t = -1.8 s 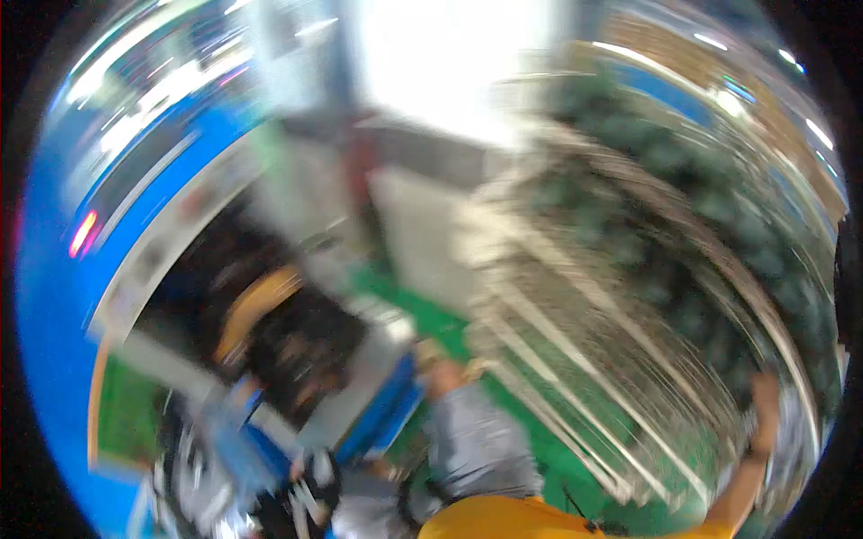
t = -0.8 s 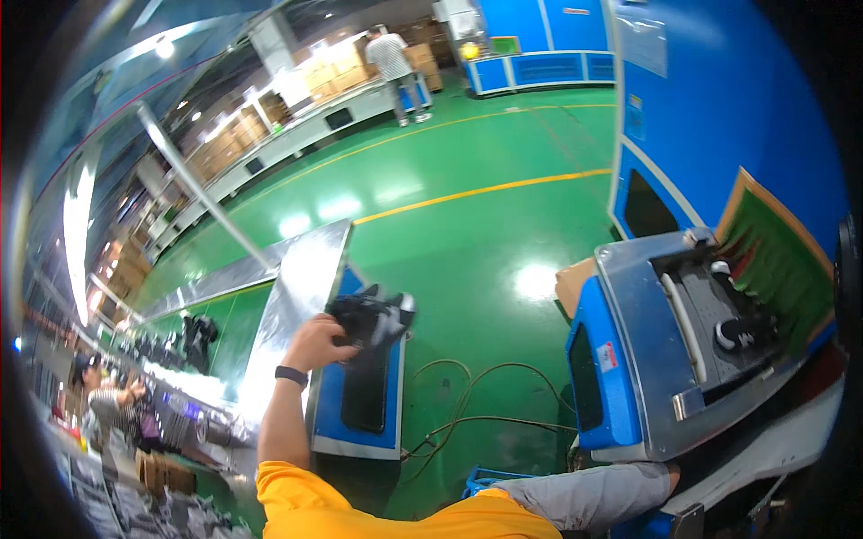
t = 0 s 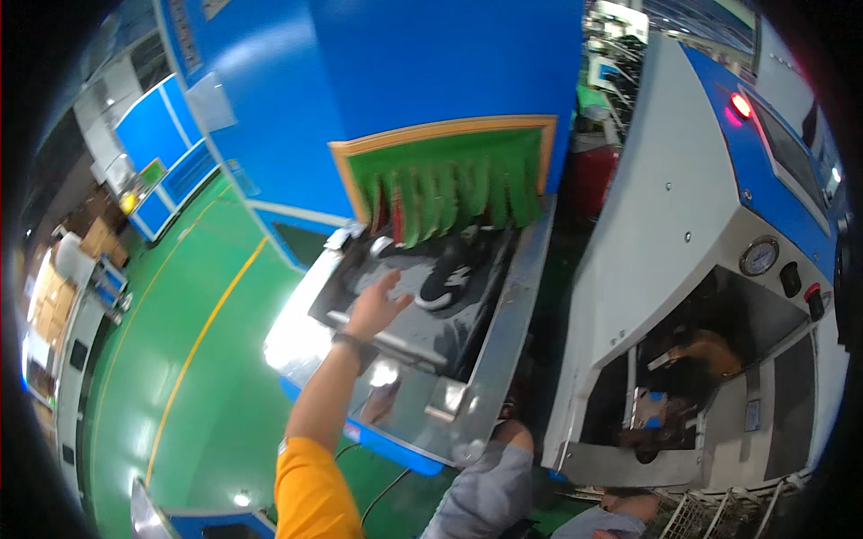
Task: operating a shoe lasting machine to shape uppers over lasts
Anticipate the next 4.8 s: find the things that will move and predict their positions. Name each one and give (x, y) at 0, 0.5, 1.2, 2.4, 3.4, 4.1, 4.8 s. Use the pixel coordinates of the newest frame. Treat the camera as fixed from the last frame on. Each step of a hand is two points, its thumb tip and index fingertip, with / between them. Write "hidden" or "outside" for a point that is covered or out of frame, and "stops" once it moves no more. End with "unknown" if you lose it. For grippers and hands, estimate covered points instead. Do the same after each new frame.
black sneaker with white logo: (450, 275) (438, 296) (611, 537) (709, 415) outside outside outside
green shoe last: hidden hidden (606, 496) hidden (695, 442) outside hidden
left hand: (408, 300)/(393, 275) (446, 324)/(430, 301) (575, 532)/(567, 528) (641, 476)/(654, 466) (640, 518)/(641, 536) outside/(568, 537) outside
right hand: outside/(597, 532) (574, 526)/(587, 501) (637, 534)/(643, 487) (697, 392)/(725, 335) outside outside unknown

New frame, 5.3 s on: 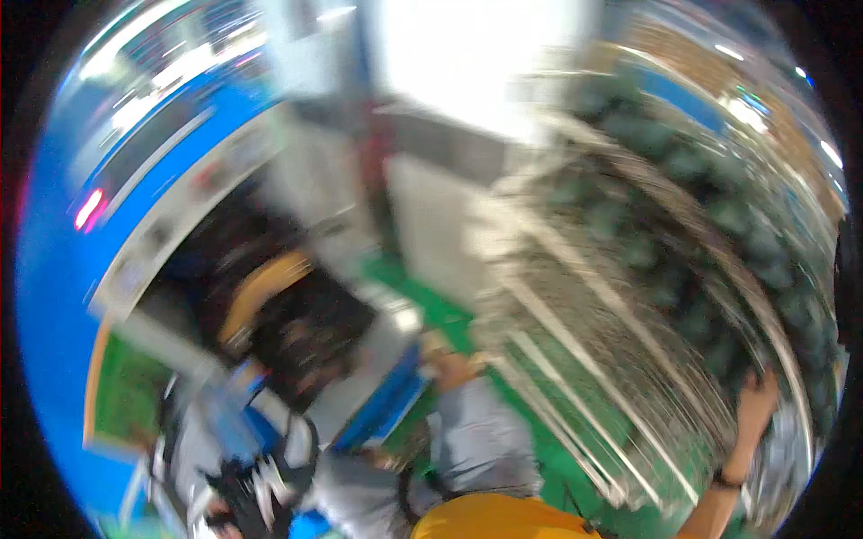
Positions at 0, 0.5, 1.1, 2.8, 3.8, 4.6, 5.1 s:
black sneaker with white logo: (260, 493) outside outside stops
black sneaker with white logo: (158, 459) (158, 459) (176, 446) (331, 316) (343, 317) (414, 472) (466, 438)
green shoe last: hidden hidden hidden hidden (267, 335) (302, 351) (754, 414)
left hand: (248, 515)/(243, 493) outside (191, 458)/(192, 467) (336, 416)/(348, 418) (363, 419)/(382, 414) (396, 476)/(397, 467) (450, 487)/(445, 465)
right hand: (748, 378)/(757, 368) (494, 391)/(483, 373) (486, 410)/(477, 395) (296, 337)/(271, 275) (338, 356)/(312, 288) (321, 373)/(312, 358) (714, 459)/(750, 429)

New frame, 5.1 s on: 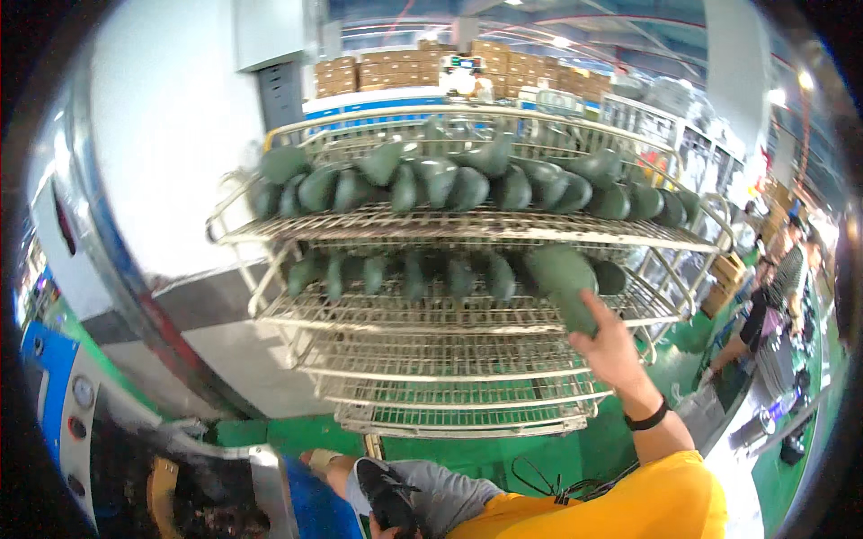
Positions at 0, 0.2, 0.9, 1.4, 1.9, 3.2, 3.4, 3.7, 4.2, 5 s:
black sneaker with white logo: (388, 496) (394, 485) outside hidden hidden hidden hidden hidden hidden hidden
black sneaker with white logo: hidden hidden hidden hidden hidden hidden hidden outside outside (226, 478)
green shoe last: (566, 284) (660, 270) hidden hidden hidden hidden hidden hidden hidden hidden
left hand: (419, 536)/(398, 526) (424, 529)/(404, 518) outside unknown
right hand: (578, 338)/(587, 291) (650, 298)/(661, 272) (602, 261)/(607, 249) (344, 439)/(328, 427) outside (392, 498)/(374, 497) (370, 521)/(350, 519) outside outside/(288, 526) (202, 499)/(162, 458)

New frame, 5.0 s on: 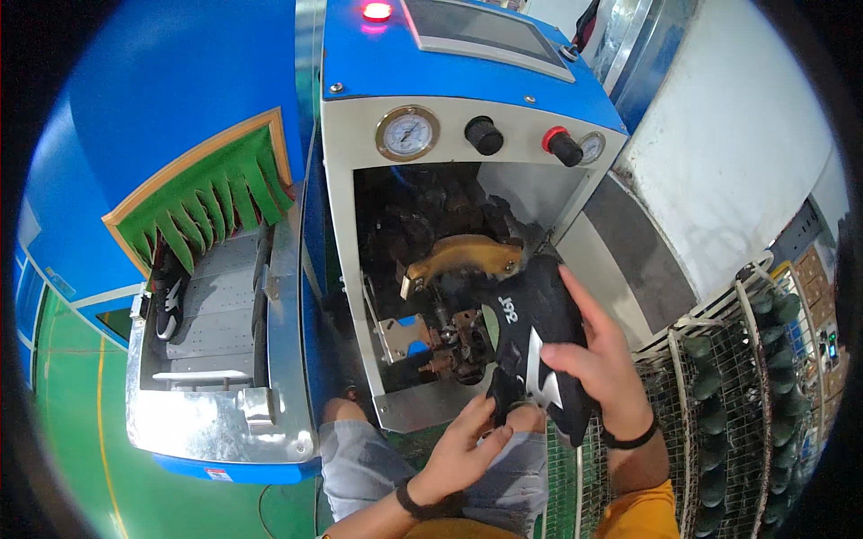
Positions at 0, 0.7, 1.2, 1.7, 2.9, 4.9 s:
black sneaker with white logo: (542, 348) (517, 308) (527, 334) (491, 492) (169, 414) (158, 414)
black sneaker with white logo: (169, 296) (169, 296) (169, 296) (169, 296) (169, 296) (517, 440)
left hand: (503, 432)/(504, 403) (488, 408)/(499, 392) (493, 433)/(502, 427) (477, 468)/(484, 465) (161, 450)/(149, 434) (485, 511)/(469, 520)
right hand: (549, 350)/(555, 273) (488, 296)/(505, 231) (513, 366)/(544, 292) (521, 427)/(543, 368) (693, 373)/(689, 365) (529, 434)/(517, 393)

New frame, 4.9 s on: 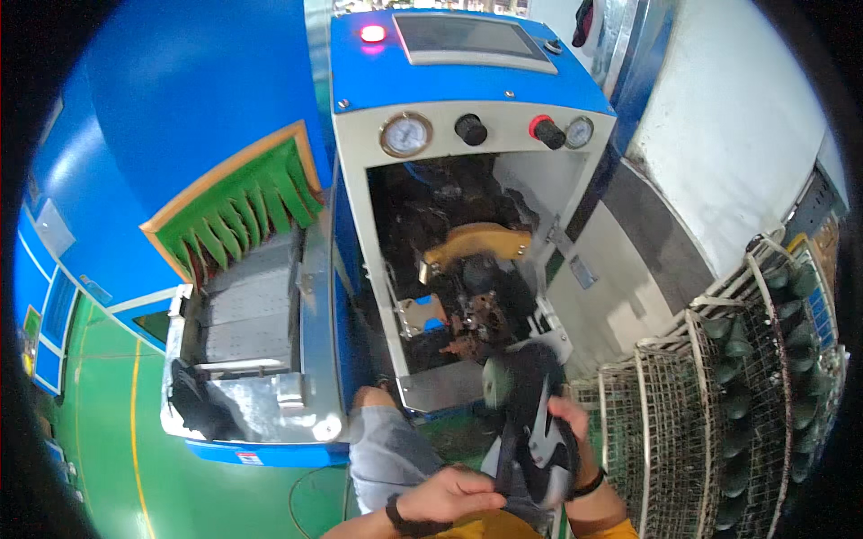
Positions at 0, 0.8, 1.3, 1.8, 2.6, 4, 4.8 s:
black sneaker with white logo: (197, 402) (197, 402) (197, 402) (197, 402) hidden (182, 498) hidden
black sneaker with white logo: (533, 424) (530, 307) (533, 297) (546, 449) (471, 459) (225, 475) hidden
green shoe last: (496, 381) hidden hidden (516, 325) (685, 384) hidden hidden
left hand: (494, 489)/(480, 498) (457, 372)/(469, 380) (491, 401)/(501, 405) (483, 423)/(525, 423) (462, 475)/(456, 465) (218, 521)/(207, 523) unknown
right hand: (539, 413)/(529, 376) (492, 295)/(491, 234) (516, 296)/(528, 229) (566, 461)/(573, 432) (697, 416)/(681, 388) (512, 364)/(509, 371) (478, 413)/(472, 403)

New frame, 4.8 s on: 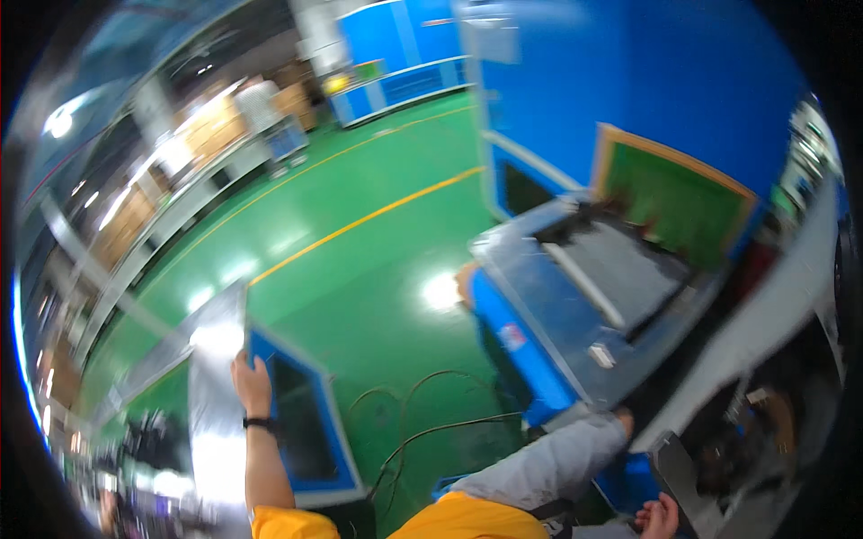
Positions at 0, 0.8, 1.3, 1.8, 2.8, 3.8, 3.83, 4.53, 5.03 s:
black sneaker with white logo: hidden (657, 247) (657, 247) (657, 247) (660, 268) outside outside (772, 471) (764, 463)
left hand: (252, 363)/(242, 356) (592, 403)/(600, 373) (587, 401)/(593, 378) (600, 342)/(591, 341) (641, 282)/(623, 289) (572, 534)/(581, 520) (577, 534)/(579, 521) (697, 491)/(692, 502) (697, 484)/(693, 497)
right hand: (656, 504)/(658, 495) outside outside outside outside outside outside (764, 471)/(794, 436) (765, 457)/(799, 423)

